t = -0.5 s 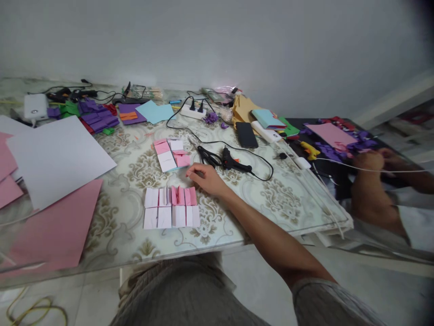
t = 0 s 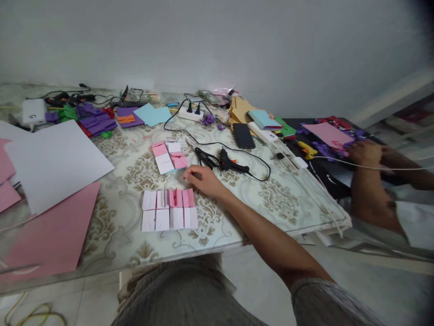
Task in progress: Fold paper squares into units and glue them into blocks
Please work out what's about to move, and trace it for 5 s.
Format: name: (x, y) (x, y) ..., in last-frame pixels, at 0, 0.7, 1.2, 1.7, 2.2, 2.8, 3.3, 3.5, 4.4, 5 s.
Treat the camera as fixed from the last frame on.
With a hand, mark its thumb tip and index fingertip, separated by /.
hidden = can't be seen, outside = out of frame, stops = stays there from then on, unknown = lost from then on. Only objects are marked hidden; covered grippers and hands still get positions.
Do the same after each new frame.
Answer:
pink and white folded paper block assembly: (170, 209) (170, 209) (170, 210) (172, 211) (172, 210) (173, 212) (174, 214) stops
right hand: (186, 175)/(185, 180) (167, 191)/(167, 196) (151, 204)/(146, 201) (153, 206)/(149, 207) (154, 205)/(151, 208) (155, 208)/(151, 207) (155, 210)/(150, 208) (154, 211)/(152, 207) (156, 206)/(155, 209) (156, 208)/(153, 209)

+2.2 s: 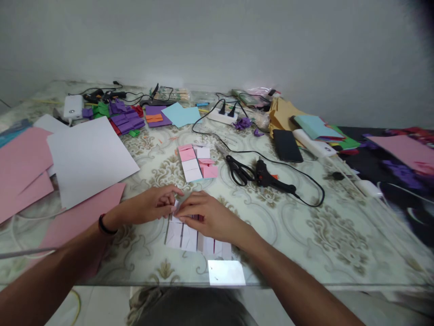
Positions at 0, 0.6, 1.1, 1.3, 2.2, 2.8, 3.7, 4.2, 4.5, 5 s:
pink and white folded paper block assembly: (197, 227) (198, 230) (199, 231) (199, 232) (200, 233) (201, 234) (201, 234) (204, 234) stops
right hand: (178, 219)/(174, 221) (178, 221)/(173, 219) (177, 224)/(173, 220) (177, 224)/(175, 219) (179, 219)/(178, 223) (180, 221)/(175, 222) (180, 221)/(176, 222) (179, 221)/(185, 223) (183, 217)/(187, 220) (182, 215)/(188, 219)

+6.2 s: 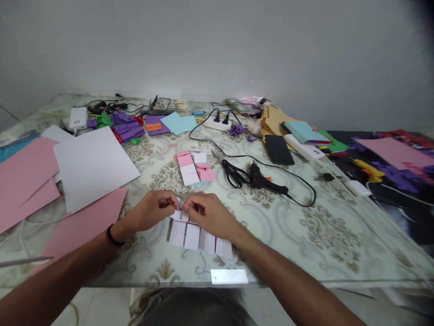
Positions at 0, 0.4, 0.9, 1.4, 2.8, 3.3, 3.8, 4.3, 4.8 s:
left hand: (171, 208)/(176, 212) (171, 207)/(180, 213) (169, 204)/(174, 212) (168, 206)/(173, 214) (170, 207)/(179, 198) (180, 212)/(183, 213) (179, 214)/(176, 217) (179, 210)/(178, 214) (177, 209)/(177, 214)
right hand: (185, 207)/(188, 216) (185, 206)/(188, 215) (189, 204)/(192, 213) (184, 210)/(185, 216) (185, 204)/(180, 199) (185, 205)/(178, 199) (185, 205)/(179, 197) (183, 209)/(177, 200) (183, 214)/(181, 214)

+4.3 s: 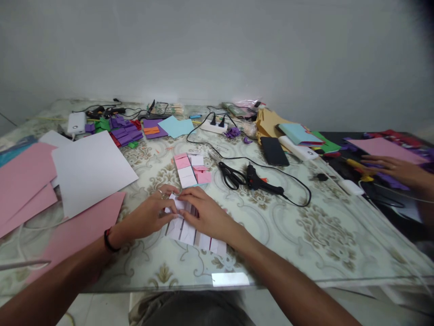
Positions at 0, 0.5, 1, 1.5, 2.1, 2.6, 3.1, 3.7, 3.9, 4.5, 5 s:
left hand: (177, 213)/(176, 217) (174, 211)/(175, 217) (171, 215)/(174, 219) (170, 216)/(173, 220) (176, 218)/(178, 222) (173, 210)/(176, 216) (167, 211)/(163, 214) (168, 202)/(167, 206) (168, 202)/(166, 206) (166, 201)/(164, 205) (167, 202)/(163, 208)
right hand: (181, 212)/(175, 203) (181, 217)/(179, 217) (180, 218)/(181, 220) (180, 220)/(183, 222) (180, 220)/(179, 221) (179, 223)/(180, 224) (176, 233)/(172, 216) (176, 223)/(175, 217) stops

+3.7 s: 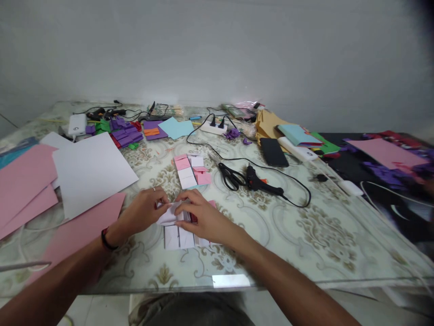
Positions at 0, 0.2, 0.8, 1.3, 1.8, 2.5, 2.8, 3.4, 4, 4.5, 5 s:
left hand: (168, 203)/(167, 208) (168, 203)/(165, 207) (166, 202)/(164, 206) (167, 204)/(162, 209) (160, 209)/(164, 208) (162, 209)/(166, 207) (162, 208)/(167, 207) (162, 207)/(168, 207) (170, 208)/(168, 213) (170, 208)/(163, 216) (169, 209)/(168, 215)

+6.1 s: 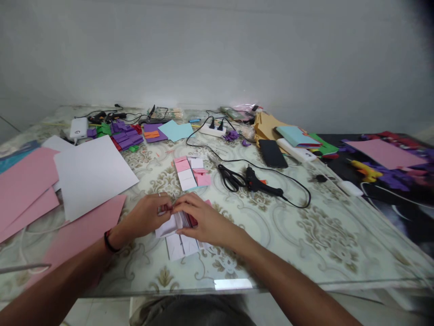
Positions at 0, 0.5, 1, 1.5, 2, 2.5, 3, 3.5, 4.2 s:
left hand: (171, 210)/(167, 216) (169, 212)/(167, 216) (168, 215)/(167, 219) (163, 216)/(163, 216) (165, 216)/(162, 216) (169, 215)/(162, 216) (170, 212)/(166, 214) (167, 209)/(167, 213) (162, 214)/(164, 215)

